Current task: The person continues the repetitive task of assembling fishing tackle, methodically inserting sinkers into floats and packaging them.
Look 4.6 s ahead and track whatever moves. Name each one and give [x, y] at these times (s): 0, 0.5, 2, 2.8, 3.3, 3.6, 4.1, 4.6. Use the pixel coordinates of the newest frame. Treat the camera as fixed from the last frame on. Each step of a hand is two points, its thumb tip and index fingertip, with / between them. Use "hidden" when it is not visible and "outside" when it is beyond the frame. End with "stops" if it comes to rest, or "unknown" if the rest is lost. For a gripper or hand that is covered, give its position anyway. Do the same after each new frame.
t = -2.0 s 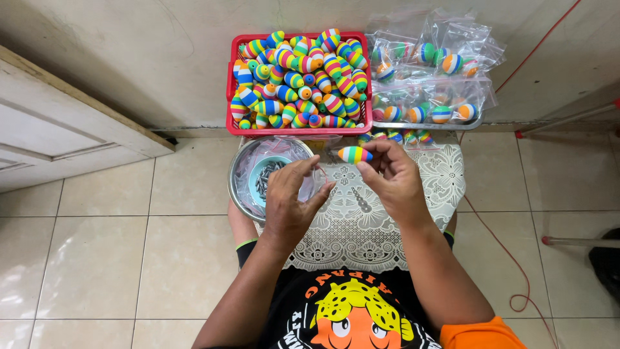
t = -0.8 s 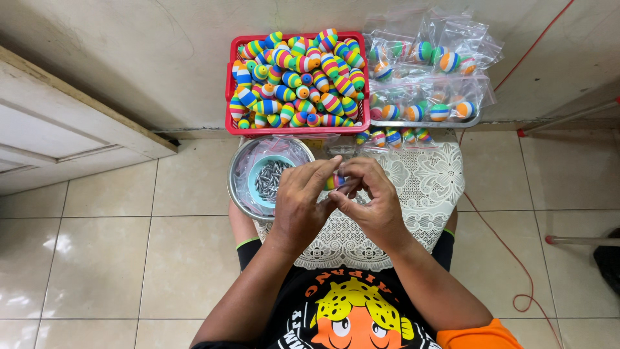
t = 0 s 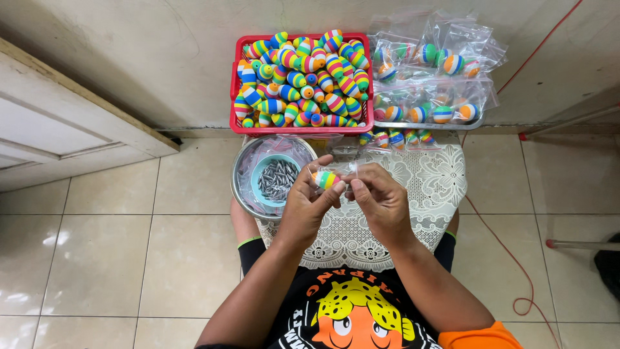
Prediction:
striped foam float with orange and blue tips: [326, 180] [321, 183] [344, 200] [344, 198] [344, 202] stops
small clear zip bag: [334, 177] [333, 179] [342, 190] [344, 191] [344, 193] [344, 194] [341, 196] [343, 200]
left hand: [342, 185]/[328, 156] [343, 189]/[334, 169] [336, 176]/[342, 179] [344, 184]/[344, 186] [343, 186]/[343, 189] [342, 186]/[341, 191] [335, 187]/[335, 190] [336, 193]/[337, 197]
right hand: [355, 180]/[342, 180] [356, 184]/[345, 189] [354, 183]/[347, 185] [345, 188]/[345, 185] [346, 190]/[345, 189] [347, 190]/[347, 190] [352, 198]/[354, 199] [351, 210]/[354, 198]

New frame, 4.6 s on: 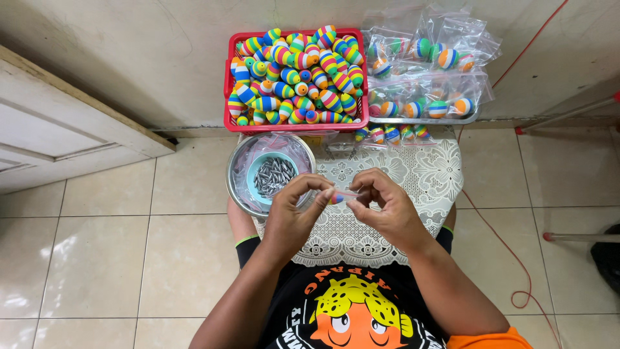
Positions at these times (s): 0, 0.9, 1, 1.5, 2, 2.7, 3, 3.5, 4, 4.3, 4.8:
striped foam float with orange and blue tips: [335, 197] [447, 140] [447, 142] [460, 135] [440, 134] [436, 131] stops
small clear zip bag: [339, 195] [450, 141] [450, 142] [464, 143] [440, 141] [436, 136] [434, 141] stops
small clear zip bag: hidden hidden hidden hidden hidden hidden hidden hidden [278, 190] [275, 184] [289, 178]
left hand: [332, 189]/[333, 192] [353, 209]/[352, 201] [351, 208]/[349, 201] [348, 208]/[347, 201] [349, 212]/[348, 204] [339, 210]/[338, 201] [294, 193]/[295, 187] [299, 214]/[293, 200] [281, 188]/[279, 189] [271, 180]/[270, 180] [279, 168]/[279, 161]
right hand: [348, 205]/[351, 193] [464, 140]/[463, 130] [464, 142]/[463, 134] [470, 149]/[470, 145] [437, 151]/[443, 138] [423, 150]/[432, 134] [424, 166]/[432, 153] [386, 186]/[386, 181] [381, 185]/[381, 184] [382, 185]/[380, 183] [373, 184]/[365, 180]

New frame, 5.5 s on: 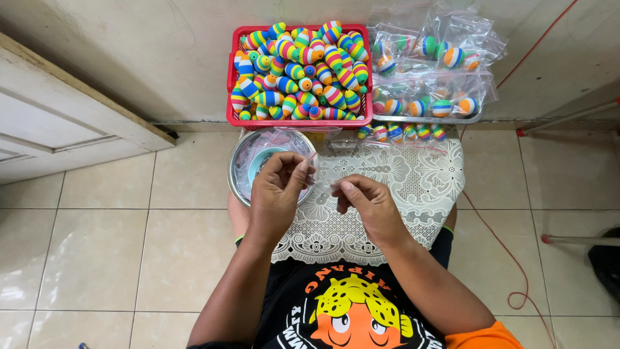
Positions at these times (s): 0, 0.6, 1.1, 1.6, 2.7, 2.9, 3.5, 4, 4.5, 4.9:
small clear zip bag: [318, 173] [335, 175] [341, 183] [347, 173] [344, 192] [344, 192] [341, 186] [347, 190] [349, 192] [352, 193]
left hand: [306, 163]/[307, 163] [339, 190]/[326, 168] [349, 204]/[350, 200] [337, 187]/[336, 191] [347, 202]/[345, 194] [346, 199]/[343, 194] [319, 180]/[319, 182] [327, 184]/[318, 163] [358, 207]/[357, 174] [358, 207]/[359, 182]
right hand: [344, 184]/[333, 187] [350, 177]/[344, 177] [351, 178]/[347, 177] [361, 171]/[363, 171] [345, 192]/[345, 192] [345, 189]/[344, 190] [361, 185]/[356, 179] [363, 176]/[360, 190] [350, 187]/[358, 201] [368, 188]/[365, 200]

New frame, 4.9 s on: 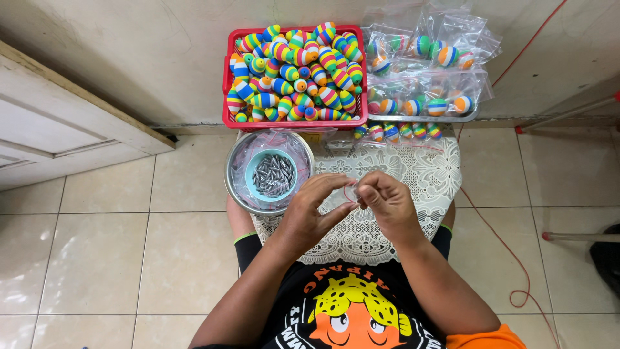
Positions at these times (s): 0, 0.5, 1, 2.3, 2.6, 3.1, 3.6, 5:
small clear zip bag: [348, 192] [347, 190] [348, 193] [347, 193] [344, 192] [339, 190] stops
left hand: [354, 206]/[354, 180] [351, 199]/[356, 186] [345, 203]/[351, 205] [351, 204]/[350, 176] [353, 203]/[349, 173] [333, 185]/[337, 174] [343, 207]/[345, 167] [351, 207]/[340, 172]
right hand: [364, 187]/[361, 198] [365, 190]/[352, 181] [360, 190]/[349, 181] [346, 201]/[348, 190] [355, 192]/[352, 191] [346, 203]/[344, 198] [342, 198]/[340, 193] [335, 207]/[335, 194]

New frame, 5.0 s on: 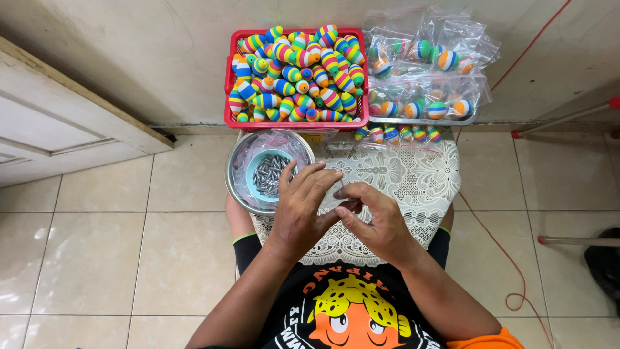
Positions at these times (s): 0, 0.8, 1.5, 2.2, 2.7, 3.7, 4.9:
small clear zip bag: [336, 193] [338, 199] [333, 199] [337, 198] [336, 202] [315, 193] [293, 200]
left hand: [352, 207]/[342, 172] [352, 212]/[350, 176] [346, 211]/[339, 171] [350, 207]/[347, 175] [352, 212]/[347, 177] [333, 200]/[322, 173] [308, 207]/[296, 180]
right hand: [336, 207]/[336, 194] [338, 206]/[337, 202] [341, 208]/[335, 204] [345, 201]/[339, 205] [346, 210]/[338, 210] [362, 181]/[355, 176] [250, 105]/[234, 76]

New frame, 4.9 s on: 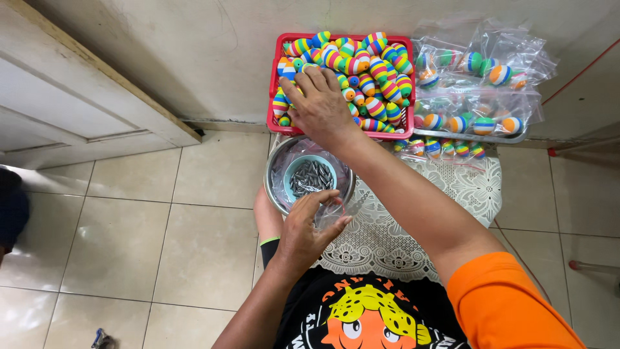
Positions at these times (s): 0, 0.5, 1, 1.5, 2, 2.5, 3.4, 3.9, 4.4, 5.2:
small clear zip bag: [334, 210] [330, 209] [325, 206] [327, 185] [352, 190] [362, 189] [363, 184] [364, 184] [360, 189] [372, 193]
striped foam float with wide blue bands: [292, 91] [289, 94] [304, 66] [355, 133] [366, 175] [371, 181] [361, 186] [356, 185] [354, 193] [371, 200]
left hand: [349, 219]/[338, 190] [344, 219]/[334, 192] [341, 217]/[330, 190] [348, 186]/[329, 157] [373, 191]/[363, 158] [380, 192]/[373, 161] [364, 196]/[347, 160] [366, 194]/[352, 162] [356, 192]/[350, 180] [374, 189]/[375, 185]
right hand: [292, 110]/[282, 81] [285, 99]/[274, 81] [300, 67]/[300, 51] [366, 126]/[365, 115] [374, 176]/[382, 165] [358, 196]/[377, 172] [382, 184]/[379, 185] [378, 192]/[375, 191] [377, 197]/[376, 200] [378, 193]/[378, 193]

